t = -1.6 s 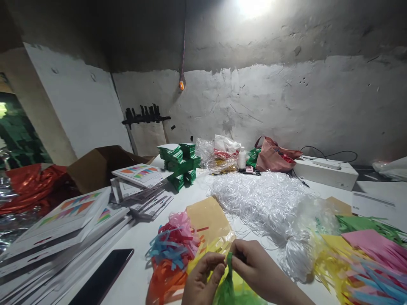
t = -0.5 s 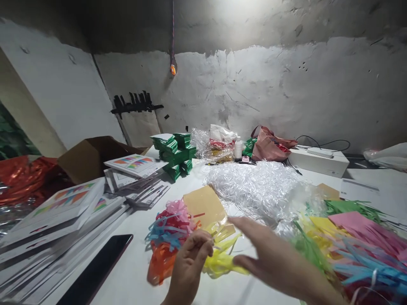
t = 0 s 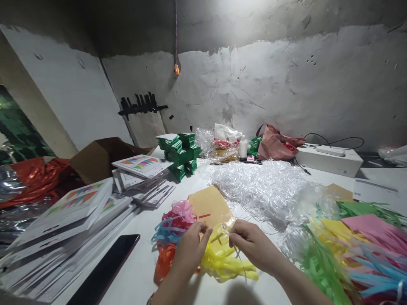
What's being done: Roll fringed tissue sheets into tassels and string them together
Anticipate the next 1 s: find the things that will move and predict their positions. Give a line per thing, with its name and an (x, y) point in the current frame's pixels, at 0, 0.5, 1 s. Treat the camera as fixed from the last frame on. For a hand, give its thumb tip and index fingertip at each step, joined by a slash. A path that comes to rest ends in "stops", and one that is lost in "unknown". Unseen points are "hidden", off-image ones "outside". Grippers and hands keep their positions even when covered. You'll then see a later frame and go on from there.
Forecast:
yellow tissue tassel: (224, 258) (225, 262) (224, 271)
white ribbon string: (234, 241) (243, 229) (232, 233)
left hand: (211, 231)/(209, 236) (219, 235)/(219, 240) (226, 251)/(228, 255)
right hand: (233, 239)/(233, 249) (239, 225)/(243, 233) (225, 241)/(227, 240)

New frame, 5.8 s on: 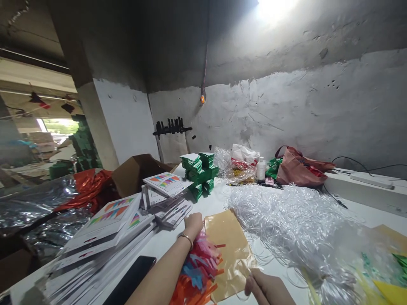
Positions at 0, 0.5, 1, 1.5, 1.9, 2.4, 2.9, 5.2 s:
pink tissue tassel: (203, 246) outside outside outside outside outside outside outside
white ribbon string: hidden (262, 285) (261, 283) (261, 271) (260, 281) (256, 279) (255, 278) (298, 294)

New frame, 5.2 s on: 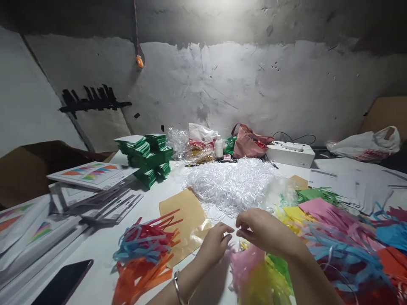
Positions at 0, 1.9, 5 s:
pink tissue tassel: (245, 264) (250, 251) (309, 271)
white ribbon string: (233, 237) (235, 247) (183, 278)
left hand: (232, 237)/(236, 238) (228, 243)/(229, 242) (178, 293)/outside
right hand: (239, 232)/(243, 238) (251, 237)/(250, 237) outside/(166, 273)

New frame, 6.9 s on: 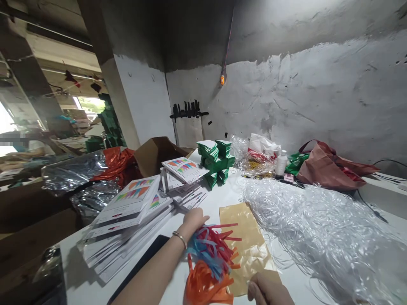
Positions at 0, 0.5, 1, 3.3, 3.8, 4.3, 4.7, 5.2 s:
red tissue tassel: (216, 241) outside outside outside outside outside outside outside
blue tissue tassel: (205, 252) (249, 262) outside outside outside outside outside outside
white ribbon string: hidden (290, 285) (306, 304) outside outside outside (273, 287) outside
left hand: (212, 209)/(209, 206) (258, 296)/(255, 279) unknown

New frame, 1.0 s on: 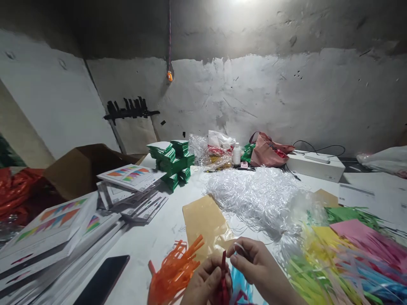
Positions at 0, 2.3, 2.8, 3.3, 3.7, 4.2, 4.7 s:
red tissue tassel: (223, 284) (237, 286) (240, 291) (237, 293) (277, 299) stops
blue tissue tassel: (240, 286) (240, 286) (240, 286) (240, 286) (240, 286) (253, 285) (241, 287)
white ribbon string: (238, 247) (237, 261) (237, 276) (232, 272) (219, 248) (266, 241) (250, 261)
right hand: (227, 259)/(229, 263) (238, 260)/(246, 280) (238, 267)/(243, 283) (239, 275)/(240, 283) (300, 266)/(277, 248) (264, 238)/(259, 254) (252, 266)/(242, 258)

